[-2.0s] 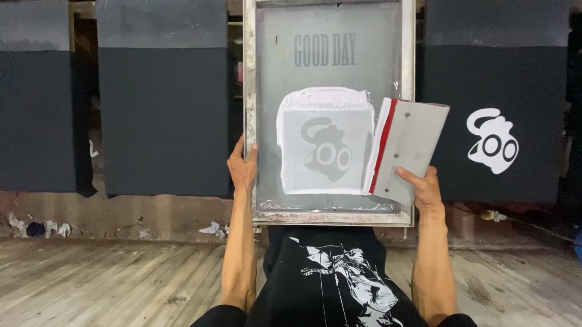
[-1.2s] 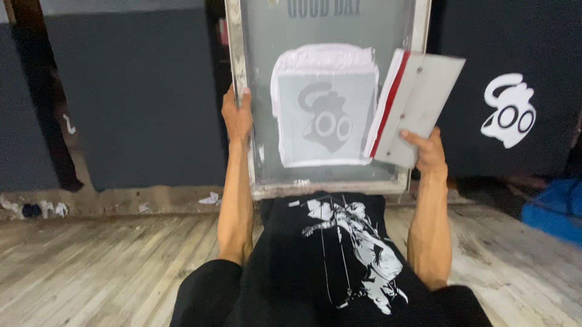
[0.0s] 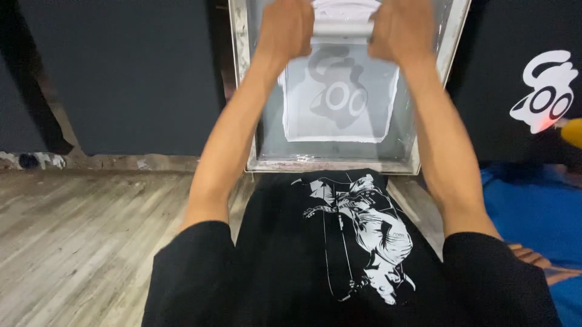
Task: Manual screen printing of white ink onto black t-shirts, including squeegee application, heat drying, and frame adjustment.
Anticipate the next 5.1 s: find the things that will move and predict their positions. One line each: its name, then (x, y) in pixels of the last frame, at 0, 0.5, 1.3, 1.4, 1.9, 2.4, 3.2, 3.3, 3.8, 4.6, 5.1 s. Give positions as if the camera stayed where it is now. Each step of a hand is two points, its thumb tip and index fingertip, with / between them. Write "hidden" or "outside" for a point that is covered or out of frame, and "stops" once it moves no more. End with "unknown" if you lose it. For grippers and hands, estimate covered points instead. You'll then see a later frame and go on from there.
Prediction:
aluminum squeegee with red blade: (342, 29) (337, 92) (342, 35) (342, 35) (339, 84) (334, 123) (339, 39) (340, 36) (335, 81) (331, 144) (362, 125)
left hand: (295, 39)/(299, 37) (294, 99)/(299, 99) (294, 46)/(299, 37) (289, 49)/(296, 40) (289, 92)/(297, 93) (298, 136)/(299, 131) (294, 50)/(294, 45) (289, 50)/(293, 47) (284, 88)/(294, 88) (297, 155)/(299, 149) (289, 129)/(272, 98)
right hand: (383, 42)/(381, 39) (366, 94)/(368, 91) (381, 47)/(381, 47) (383, 47)/(383, 47) (377, 88)/(365, 78) (360, 130)/(360, 119) (378, 51)/(376, 44) (380, 50)/(375, 44) (367, 86)/(359, 74) (355, 153)/(355, 139) (377, 157)/(387, 134)

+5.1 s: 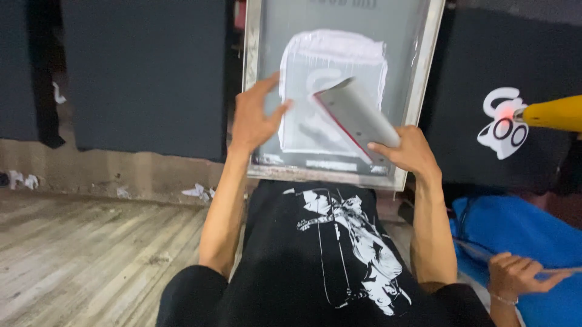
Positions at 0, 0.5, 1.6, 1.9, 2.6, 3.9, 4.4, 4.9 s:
metal screen printing frame: (336, 65) (342, 58) (346, 53) (355, 45) (346, 51) (343, 39) (342, 35) (342, 35)
aluminum squeegee with red blade: (356, 120) (414, 108) (419, 108) (429, 101) (421, 104) (417, 82) (335, 64) (335, 85)
left hand: (293, 104)/(279, 79) (251, 84)/(243, 86) (250, 83)/(248, 87) (258, 81)/(248, 75) (254, 80)/(242, 71) (248, 32)/(242, 23) (291, 67)/(300, 70) (292, 91)/(297, 90)
right hand: (370, 147)/(379, 130) (400, 124)/(408, 120) (400, 127)/(409, 121) (407, 128)/(417, 120) (400, 123)/(410, 122) (397, 108)/(413, 91) (373, 82)/(363, 73) (364, 94)/(363, 92)

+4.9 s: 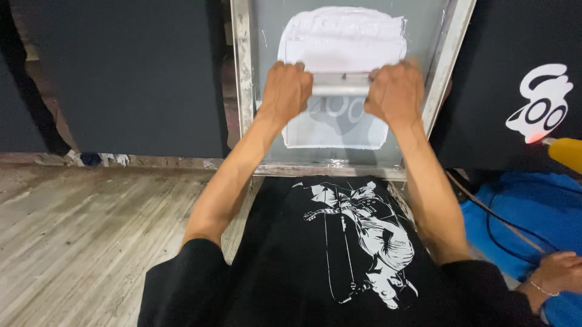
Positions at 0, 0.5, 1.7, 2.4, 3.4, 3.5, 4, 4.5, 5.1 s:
aluminum squeegee with red blade: (341, 84) (334, 157) (338, 100) (329, 159) (336, 97) (335, 106) (332, 149) (370, 129) (430, 106)
left hand: (292, 92)/(298, 92) (300, 160)/(302, 157) (284, 103)/(295, 110) (296, 167)/(300, 159) (286, 104)/(295, 108) (287, 111)/(295, 117) (297, 161)/(302, 155) (268, 131)/(256, 110) (241, 74)/(243, 75)
right hand: (374, 91)/(373, 90) (366, 166)/(362, 159) (372, 105)/(362, 92) (359, 167)/(354, 156) (364, 106)/(359, 92) (363, 113)/(357, 101) (358, 162)/(355, 149) (383, 163)/(397, 147) (405, 128)/(417, 124)

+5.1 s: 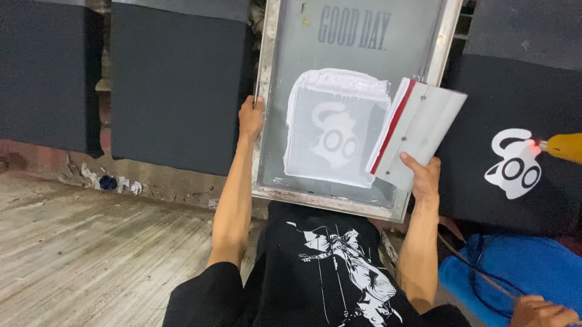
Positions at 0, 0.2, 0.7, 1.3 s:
left hand: (261, 96)/(263, 99) (259, 97)/(262, 99) (260, 95)/(260, 98) (255, 93)/(254, 86)
right hand: (395, 151)/(406, 151) (394, 150)/(405, 150) (391, 152)/(404, 146) (399, 151)/(418, 147)

